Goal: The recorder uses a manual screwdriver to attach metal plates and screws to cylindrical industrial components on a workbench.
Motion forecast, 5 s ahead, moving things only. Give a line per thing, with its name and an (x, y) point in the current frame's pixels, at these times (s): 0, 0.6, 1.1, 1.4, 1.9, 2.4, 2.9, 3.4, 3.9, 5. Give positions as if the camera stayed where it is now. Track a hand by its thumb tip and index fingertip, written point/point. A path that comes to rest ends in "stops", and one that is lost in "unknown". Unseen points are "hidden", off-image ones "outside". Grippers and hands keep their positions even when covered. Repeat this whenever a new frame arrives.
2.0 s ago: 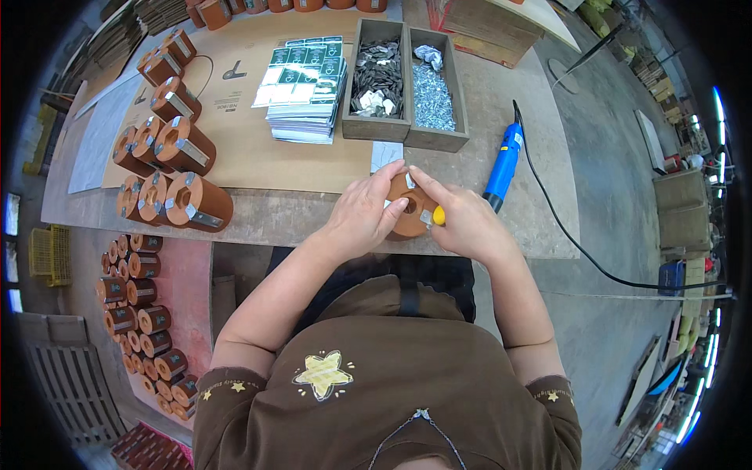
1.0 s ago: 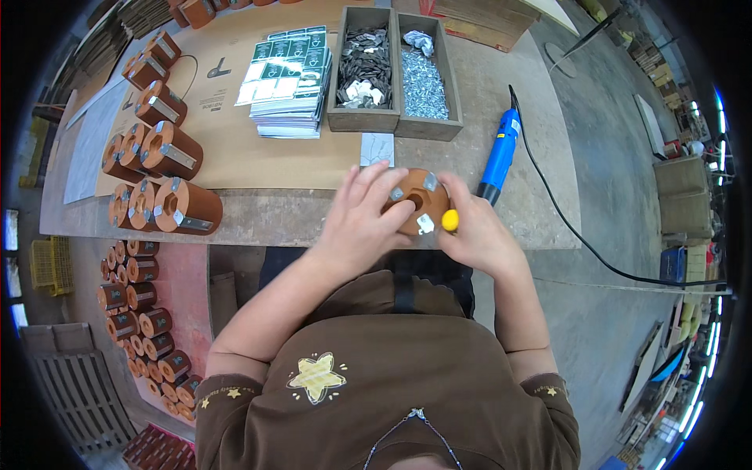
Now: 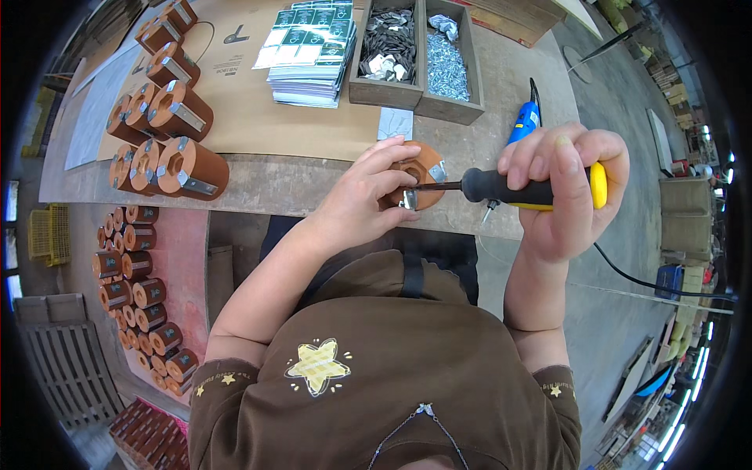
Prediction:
black and yellow screwdriver: (511, 187) (508, 193) (499, 196) (490, 180) (494, 163) (569, 202) (567, 201) (604, 199) (612, 166) (591, 183)
orange-brown cylinder with metal plates: (414, 176) (416, 178) (417, 178) (416, 177) (415, 178) (415, 180) (417, 177) (157, 13) (132, 74) (134, 60)
left hand: (408, 217)/(412, 185) (408, 214)/(408, 185) (407, 214)/(407, 186) (408, 215)/(403, 188) (404, 213)/(409, 190) (401, 216)/(403, 195) (393, 206)/(401, 185) (145, 33)/(135, 13) (131, 74)/(123, 71) (189, 117)/(180, 102)
right hand: (562, 146)/(579, 154) (562, 158)/(583, 167) (533, 178)/(570, 170) (472, 142)/(528, 124) (501, 138)/(536, 103) (649, 193)/(656, 175) (637, 190)/(645, 176) (664, 197)/(660, 201) (660, 135)/(667, 150) (649, 170)/(643, 174)

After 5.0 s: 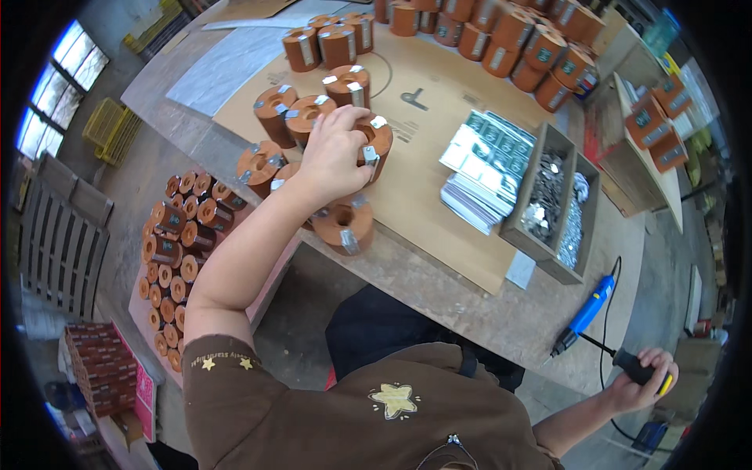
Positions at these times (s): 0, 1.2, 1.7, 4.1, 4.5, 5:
black and yellow screwdriver: (629, 364) (582, 393) (579, 394) (595, 391) (584, 384) (567, 374)
orange-brown cylinder with metal plates: (369, 147) (508, 334) (509, 334) (502, 319) stops
left hand: (365, 168)/(361, 146) (491, 364)/(505, 349) (492, 363)/(505, 348) (487, 344)/(500, 329) (491, 339)/(495, 325) (492, 342)/(493, 327)
right hand: (665, 366)/(660, 367) (623, 424)/(631, 391) (609, 423)/(621, 392) (635, 410)/(640, 409) unknown

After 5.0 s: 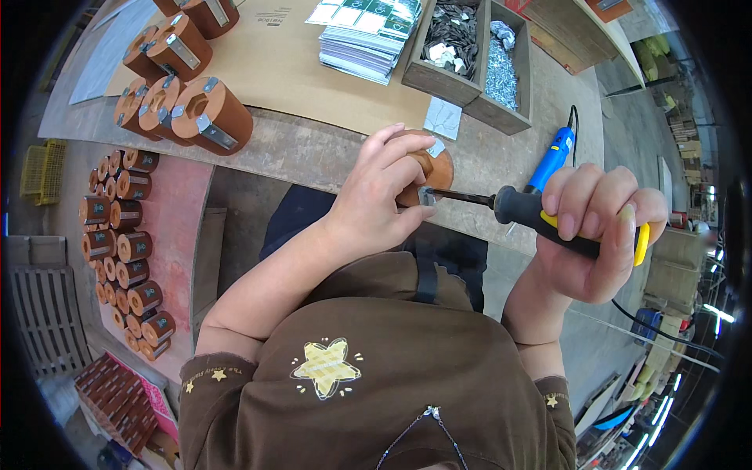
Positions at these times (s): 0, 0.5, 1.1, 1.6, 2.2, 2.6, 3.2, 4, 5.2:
black and yellow screwdriver: (538, 215) (537, 212) (532, 206) (511, 222) (516, 185) (525, 180) (528, 172) (603, 219) (526, 188)
orange-brown cylinder with metal plates: (421, 169) (422, 169) (423, 169) (422, 169) (423, 170) (422, 170) (419, 169) (416, 167) (403, 157)
left hand: (424, 209)/(416, 185) (424, 208)/(417, 186) (426, 209)/(418, 188) (423, 205)/(417, 186) (426, 210)/(420, 181) (425, 209)/(417, 189) (425, 204)/(416, 189) (412, 200)/(415, 165) (408, 193)/(399, 172)
right hand: (629, 221)/(635, 214) (630, 230)/(635, 219) (615, 235)/(630, 212) (559, 360)/(596, 234) (589, 207)/(634, 162) (573, 234)/(619, 192) (580, 205)/(610, 164) (692, 273)/(701, 265) (605, 178)/(631, 169)

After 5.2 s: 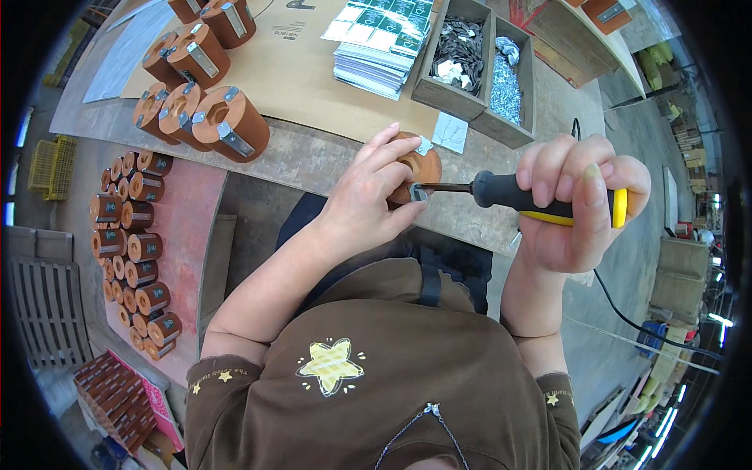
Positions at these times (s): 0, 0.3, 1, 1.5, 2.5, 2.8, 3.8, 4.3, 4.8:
black and yellow screwdriver: (519, 194) (509, 187) (488, 161) (499, 174) (509, 162) (584, 207) (568, 238) (561, 235) (563, 232)
left hand: (414, 203)/(406, 183) (415, 203)/(407, 184) (410, 206)/(402, 186) (416, 203)/(405, 185) (420, 205)/(416, 173) (410, 208)/(423, 180) (411, 201)/(411, 184) stops
right hand: (590, 183)/(616, 173) (566, 187)/(583, 159) (485, 133)/(528, 98) (598, 179)/(585, 155) (590, 140)/(593, 144) (682, 233)/(676, 240) (655, 250)/(650, 251) (652, 246)/(647, 247) (649, 239)/(644, 240)

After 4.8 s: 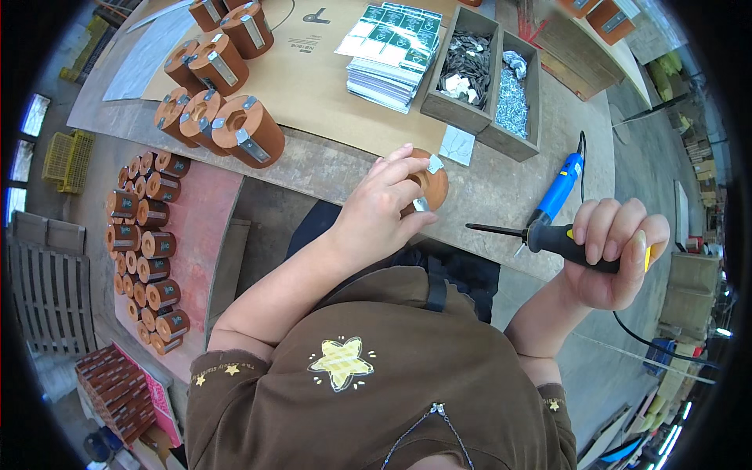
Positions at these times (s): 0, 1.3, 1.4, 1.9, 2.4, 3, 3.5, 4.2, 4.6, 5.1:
black and yellow screwdriver: (559, 241) (601, 188) (605, 185) (592, 153) (603, 227) (602, 269) (566, 272) (562, 250) (632, 295) (608, 388)
orange-brown cylinder with metal plates: (418, 182) (179, 44) (186, 42) (179, 22) (192, 23) stops
orange-brown cylinder with metal plates: (248, 31) (248, 31) (248, 31) (248, 31) (254, 28) (447, 195) (457, 216) (473, 197) stops
left hand: (429, 221)/(418, 199) (173, 46)/(172, 40) (180, 40)/(179, 35) (189, 23)/(184, 20) (257, 31)/(251, 16) (427, 225)/(435, 205) (447, 254)/(454, 229) (458, 234)/(468, 215) (477, 307)/(489, 305) (465, 324)/(471, 327)
right hand: (644, 248)/(640, 249) (653, 163)/(650, 179) (653, 157)/(652, 174) (639, 125)/(639, 139) (656, 216)/(651, 229) (684, 297)/(674, 296) (645, 293)/(638, 282) (632, 266)/(627, 262) (680, 349)/(679, 341) (642, 435)/(633, 432)

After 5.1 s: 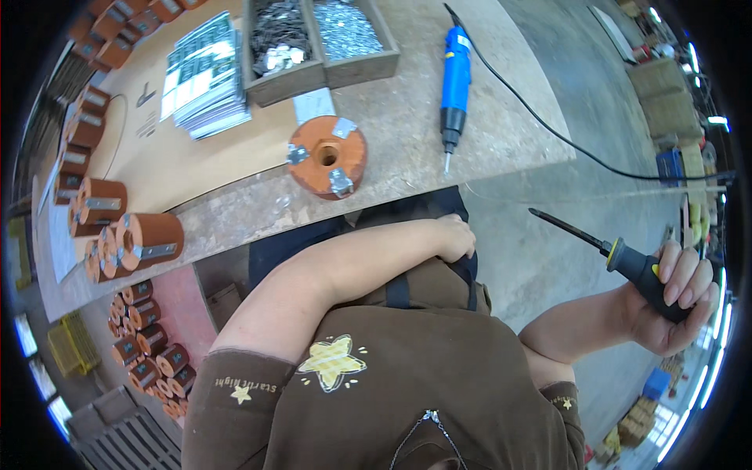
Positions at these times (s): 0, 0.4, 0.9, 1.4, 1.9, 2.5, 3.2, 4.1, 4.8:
black and yellow screwdriver: (637, 268) (483, 164) (408, 133) (330, 131) (310, 103) (274, 108) (338, 126) (470, 111) (418, 135)
left hand: (455, 260)/(465, 258) (355, 220)/(351, 195) (352, 193)/(341, 169) (354, 194)/(342, 169) (355, 193)/(340, 166) (357, 198)/(338, 170) (356, 199)/(344, 171) (302, 195)/(317, 165) (344, 194)/(340, 165)
right hand: (704, 313)/(693, 313) (641, 142)/(627, 141) (529, 52)/(533, 62) (369, 106)/(404, 42) outside (320, 141)/outside (468, 181)/(469, 72) (629, 70)/(637, 91) (543, 60)/(553, 84)

